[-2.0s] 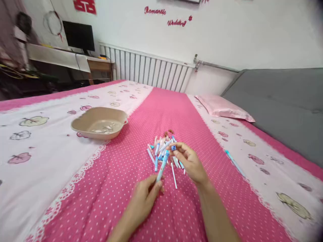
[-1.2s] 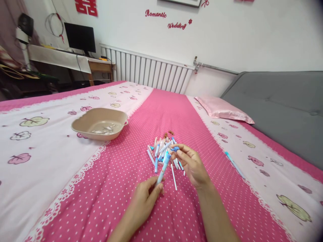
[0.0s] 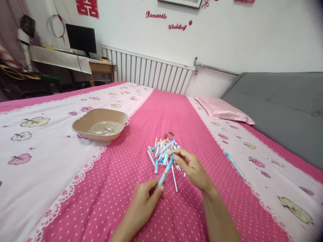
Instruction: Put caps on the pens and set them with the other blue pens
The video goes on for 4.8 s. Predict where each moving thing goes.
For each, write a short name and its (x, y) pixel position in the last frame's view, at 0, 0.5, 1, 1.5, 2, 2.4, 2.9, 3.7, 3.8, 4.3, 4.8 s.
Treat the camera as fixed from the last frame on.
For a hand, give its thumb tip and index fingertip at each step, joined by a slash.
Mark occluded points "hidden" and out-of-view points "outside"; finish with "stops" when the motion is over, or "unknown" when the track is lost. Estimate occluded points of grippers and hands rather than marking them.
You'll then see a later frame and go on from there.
light blue pen: (166, 171) (149, 160) (130, 159) (169, 156) (240, 163) (235, 162) (233, 160) (233, 160) (233, 160) (235, 162) (233, 166)
small dark blue end cap: (174, 156) (148, 142) (128, 137) (166, 132) (234, 148) (228, 150) (226, 149) (226, 149) (226, 150) (227, 151) (226, 154)
left hand: (164, 184)/(164, 194) (152, 174)/(156, 171) (135, 171)/(141, 168) (148, 182)/(144, 166) (154, 186)/(146, 171) (153, 185)/(146, 171) (153, 185)/(146, 171) (152, 184)/(146, 173) (152, 184)/(146, 173) (153, 185)/(147, 175) (149, 186)/(146, 178)
right hand: (173, 156)/(167, 153) (157, 171)/(161, 163) (133, 186)/(135, 184) (165, 174)/(169, 176) (245, 178)/(244, 179) (240, 175)/(244, 177) (237, 171)/(241, 173) (239, 171)/(241, 172) (240, 171)/(240, 172) (241, 172)/(243, 170) (198, 147)/(199, 143)

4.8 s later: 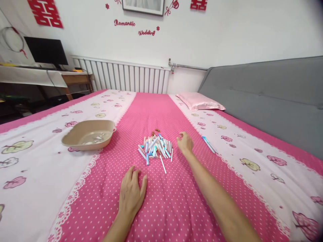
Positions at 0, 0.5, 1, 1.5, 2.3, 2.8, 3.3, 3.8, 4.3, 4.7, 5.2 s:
pale blue pen barrel: hidden hidden hidden hidden hidden hidden hidden hidden hidden (166, 144) (136, 155)
left hand: (143, 177)/(140, 172) (142, 177)/(139, 173) (142, 175)/(138, 170) (142, 179)/(139, 172) (144, 181)/(142, 173) (143, 178)/(141, 171) (143, 175)/(140, 171) (143, 176)/(140, 171) (143, 176)/(140, 171) (143, 176)/(141, 171) (131, 167)/(133, 163)
right hand: (179, 138)/(179, 134) (157, 145)/(152, 142) (151, 150)/(146, 146) (138, 156)/(141, 148) (139, 158)/(140, 151) (170, 143)/(167, 141) (168, 143)/(171, 146) (165, 148)/(169, 145) (169, 149)/(169, 147) (166, 149)/(168, 149) (139, 166)/(138, 160)

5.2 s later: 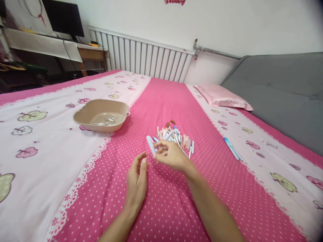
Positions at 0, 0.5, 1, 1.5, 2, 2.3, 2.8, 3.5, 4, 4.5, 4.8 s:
pale blue pen barrel: (151, 145) (139, 159) (147, 161) (149, 164) (152, 167) (152, 167) (152, 167) (152, 167) (152, 166) stops
white pen refill: (179, 161) (179, 161) (177, 156) (179, 161) (168, 141) (166, 142) (160, 143) (159, 143) (159, 143) (156, 153) (154, 153)
left hand: (145, 159)/(146, 153) (144, 157)/(144, 155) (151, 163)/(150, 157) (153, 165)/(153, 161) stops
right hand: (154, 158)/(153, 151) (174, 153)/(179, 151) (173, 150)/(173, 145) (170, 158)/(166, 150) (164, 142)/(159, 147) (161, 143)/(156, 148) (155, 150)/(151, 156) (163, 144)/(163, 128) (162, 144)/(163, 126) (163, 146)/(157, 135) (170, 140)/(165, 133)

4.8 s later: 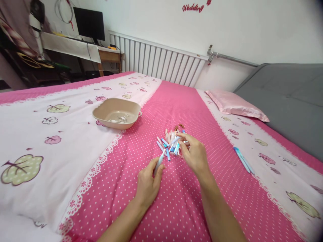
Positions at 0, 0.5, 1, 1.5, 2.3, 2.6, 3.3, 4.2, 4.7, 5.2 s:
pale blue pen barrel: (159, 163) (156, 160) (154, 158) (153, 158) (154, 157) (154, 158) (151, 158) (158, 164) stops
white pen refill: (164, 153) (158, 150) (154, 148) (154, 148) (155, 147) (154, 147) (151, 147) (162, 153) hidden hidden
long blue pen cap: hidden hidden hidden hidden (167, 145) (161, 147) (163, 152) (167, 140) (163, 143) (161, 144)
left hand: (162, 166)/(163, 162) (159, 163)/(160, 160) (157, 161)/(157, 158) (157, 161)/(157, 158) (158, 162)/(158, 159) (157, 161)/(157, 158) (154, 160)/(155, 157) (160, 166)/(161, 161) stops
right hand: (180, 142)/(175, 135) (177, 147)/(171, 143) (171, 149)/(165, 147) (176, 145)/(170, 142) (171, 147)/(170, 146) (166, 148)/(166, 148) (161, 157)/(158, 149) (166, 145)/(168, 131) (162, 150)/(162, 135) (160, 153)/(160, 136)

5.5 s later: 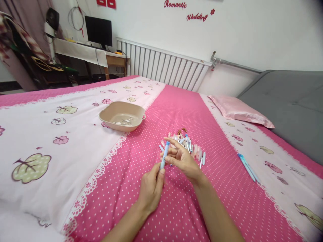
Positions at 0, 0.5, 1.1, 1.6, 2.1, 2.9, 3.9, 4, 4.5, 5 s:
long blue pen cap: (166, 149) (166, 150) (164, 149) (164, 149) (166, 151) (164, 152) (166, 150) (165, 149) (154, 147) (156, 147)
left hand: (163, 169)/(166, 165) (164, 170)/(166, 167) (163, 170)/(166, 165) (163, 169)/(166, 167) (164, 171)/(167, 173) (164, 170)/(164, 177) (167, 168)/(168, 176) (167, 167)/(167, 177) (160, 162)/(162, 166) (161, 163)/(162, 167)
right hand: (165, 159)/(164, 139) (162, 162)/(160, 148) (165, 157)/(159, 145) (164, 160)/(159, 145) (161, 165)/(161, 147) (160, 162)/(159, 152) (159, 159)/(156, 149) (160, 159)/(157, 147) (179, 148)/(174, 143) (170, 154)/(165, 149)

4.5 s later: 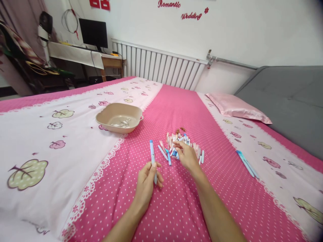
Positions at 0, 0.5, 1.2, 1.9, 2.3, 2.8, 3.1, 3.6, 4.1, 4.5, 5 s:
pale blue pen barrel: (154, 166) (155, 165) (156, 166) (163, 169) (164, 171) (165, 173) (165, 172) (151, 162) (144, 159) (141, 156) (212, 157)
long blue pen cap: (152, 148) (154, 148) (155, 149) (167, 153) (170, 156) (174, 160) (174, 160) (152, 147) (143, 144) (139, 141) (212, 141)
small turquoise end cap: hidden hidden (168, 151) (175, 143) (178, 146) (182, 151) (180, 151) (152, 138) (142, 134) (137, 132) (213, 131)
left hand: (157, 163)/(160, 167) (159, 164)/(161, 167) (159, 165)/(161, 167) (167, 170)/(168, 170) (169, 173)/(170, 171) (169, 174)/(171, 171) (169, 174)/(171, 171) (156, 164)/(159, 160) (147, 161)/(150, 156) (143, 160)/(147, 154) (156, 166)/(151, 156)
right hand: (177, 148)/(172, 143) (169, 154)/(163, 150) (171, 152)/(167, 145) (178, 142)/(179, 137) (181, 146)/(182, 136) (186, 149)/(182, 137) (181, 150)/(178, 139) (165, 163)/(164, 158) (144, 171)/(144, 169) (140, 172)/(142, 170) (213, 163)/(211, 161)

